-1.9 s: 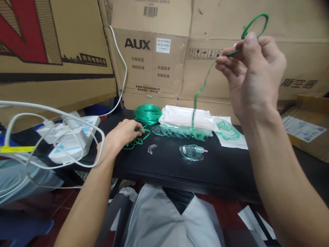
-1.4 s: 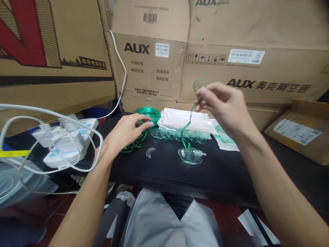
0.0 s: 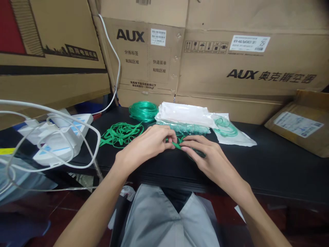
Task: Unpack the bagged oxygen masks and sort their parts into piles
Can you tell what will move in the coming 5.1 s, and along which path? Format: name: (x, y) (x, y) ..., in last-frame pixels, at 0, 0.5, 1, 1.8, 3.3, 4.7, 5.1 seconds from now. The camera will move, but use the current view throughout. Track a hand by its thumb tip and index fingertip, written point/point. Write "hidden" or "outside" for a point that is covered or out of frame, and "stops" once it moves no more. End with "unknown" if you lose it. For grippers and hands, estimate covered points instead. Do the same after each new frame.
green elastic strap: (177, 145) (179, 146) (181, 148) (183, 150) (182, 149) (183, 152) (188, 153)
clear oxygen mask: (195, 154) (195, 154) (195, 154) (195, 154) (200, 133) (194, 140) (195, 140)
left hand: (175, 144)/(176, 145) (181, 140)/(176, 142) (185, 142)/(188, 143) (190, 142)/(192, 142) (191, 141)/(191, 146) (196, 142)/(195, 149) (199, 143)/(200, 145)
right hand: (185, 149)/(179, 146) (185, 148)/(176, 145) (190, 142)/(193, 139) (192, 139)/(191, 137) (200, 138)/(204, 130) (198, 142)/(195, 142) (201, 140)/(199, 143)

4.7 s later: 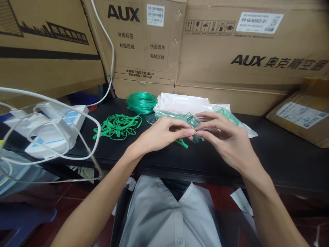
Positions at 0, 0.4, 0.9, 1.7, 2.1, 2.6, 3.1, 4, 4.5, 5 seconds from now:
green elastic strap: (182, 143) (188, 144) (189, 141) (185, 144) (183, 149) (188, 149) (187, 151) (188, 144) (187, 145) (183, 145)
clear oxygen mask: (195, 129) (196, 129) (197, 127) (198, 126) (201, 131) (202, 143) (201, 141) (198, 133) (197, 135) (195, 140)
left hand: (197, 132)/(196, 139) (200, 133)/(200, 136) (198, 132)/(201, 133) (195, 132)/(196, 132) (187, 128)/(185, 134) (181, 134)/(177, 134) (183, 136)/(184, 139) (188, 133)/(189, 135) (190, 134)/(191, 133) (192, 135)/(194, 134)
right hand: (199, 132)/(196, 132) (202, 130)/(199, 133) (205, 127)/(204, 130) (212, 123)/(217, 120) (200, 135)/(201, 124) (201, 148)/(197, 139) (201, 145)/(197, 137) (203, 141)/(203, 131) (200, 143)/(200, 132) (199, 133)/(196, 136)

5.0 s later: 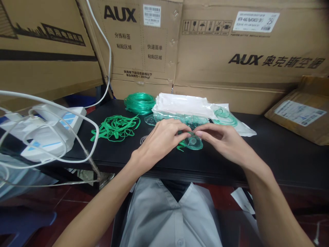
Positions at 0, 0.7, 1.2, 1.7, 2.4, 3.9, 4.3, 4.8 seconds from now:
green elastic strap: (181, 145) (184, 137) (181, 135) (184, 139) (183, 140) (198, 137) (198, 135) (188, 132)
clear oxygen mask: (194, 140) (191, 142) (191, 146) (191, 149) (189, 146) (189, 144) (188, 145) (187, 132)
left hand: (191, 136)/(193, 134) (181, 134)/(187, 131) (193, 136)/(194, 134) (195, 143)/(194, 140) (190, 142)/(191, 141) (188, 142)/(190, 140) (191, 140)/(188, 139) (187, 128)/(186, 122)
right hand: (197, 133)/(194, 136) (197, 135)/(196, 138) (194, 138)/(195, 141) (196, 140)/(195, 142) (200, 140)/(200, 140) (217, 139)/(218, 139) (209, 135)/(210, 137) (193, 134)/(194, 139)

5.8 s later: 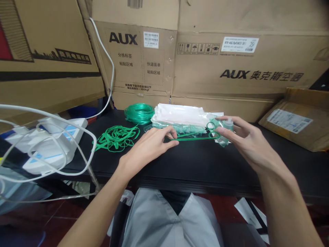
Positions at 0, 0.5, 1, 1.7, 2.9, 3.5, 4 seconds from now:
green elastic strap: (191, 139) (185, 149) (181, 152) (171, 150) stops
clear oxygen mask: (220, 132) (204, 146) (200, 149) (197, 148) stops
coiled green oxygen tube: hidden hidden hidden (142, 109) (140, 105) (144, 110) (139, 97)
left hand: (180, 142)/(178, 139) (174, 146)/(172, 147) (173, 147)/(165, 151) (150, 114)/(147, 111) (146, 104)/(143, 108) (148, 120)/(145, 116) (141, 95)/(137, 100)
right hand: (218, 130)/(216, 120) (200, 153)/(196, 142) (195, 153)/(196, 148) (189, 152)/(192, 147) stops

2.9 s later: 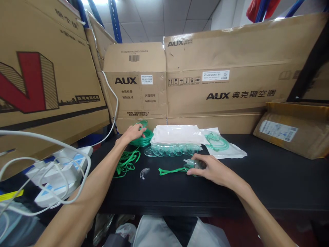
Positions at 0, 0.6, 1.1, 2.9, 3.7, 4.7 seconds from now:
green elastic strap: (171, 171) (171, 171) (171, 171) (171, 171) (214, 171) (201, 174)
clear oxygen mask: (194, 166) (194, 166) (194, 166) (194, 166) (236, 164) (229, 167)
coiled green oxygen tube: (141, 130) (144, 133) (140, 123) (128, 98) (186, 176) (187, 184)
left hand: (146, 129)/(144, 131) (148, 142)/(146, 138) (141, 122)/(138, 125) (127, 99)/(125, 97) (188, 200)/(190, 200) (171, 166)/(173, 166)
right hand: (187, 171)/(192, 166) (188, 170)/(191, 165) (188, 170)/(191, 165) (187, 171)/(192, 166) (229, 166)/(231, 159) (203, 173)/(203, 174)

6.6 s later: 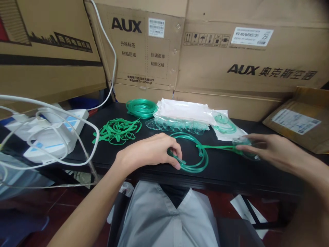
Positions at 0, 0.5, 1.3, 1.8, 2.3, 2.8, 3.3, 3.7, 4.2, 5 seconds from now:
green elastic strap: (217, 148) (221, 156) (232, 182) (226, 176) (225, 176) (220, 176) (199, 172) (200, 174) (202, 175) (200, 173)
clear oxygen mask: (246, 147) (250, 146) (206, 153) (203, 150) (203, 149) (201, 147) (199, 147) stops
left hand: (181, 168)/(181, 162) (182, 166)/(183, 162) (188, 151)/(186, 153) (190, 149)/(190, 150) (191, 148)/(192, 149) (189, 143)/(191, 145) (187, 139)/(189, 142) stops
right hand: (239, 144)/(244, 140) (233, 152)/(230, 141) (198, 161)/(197, 147) (198, 154)/(195, 141) (198, 153)/(197, 140) (197, 148)/(197, 145) (195, 143)/(199, 154) (194, 144)/(201, 154) (195, 147)/(208, 157) (195, 146)/(203, 155)

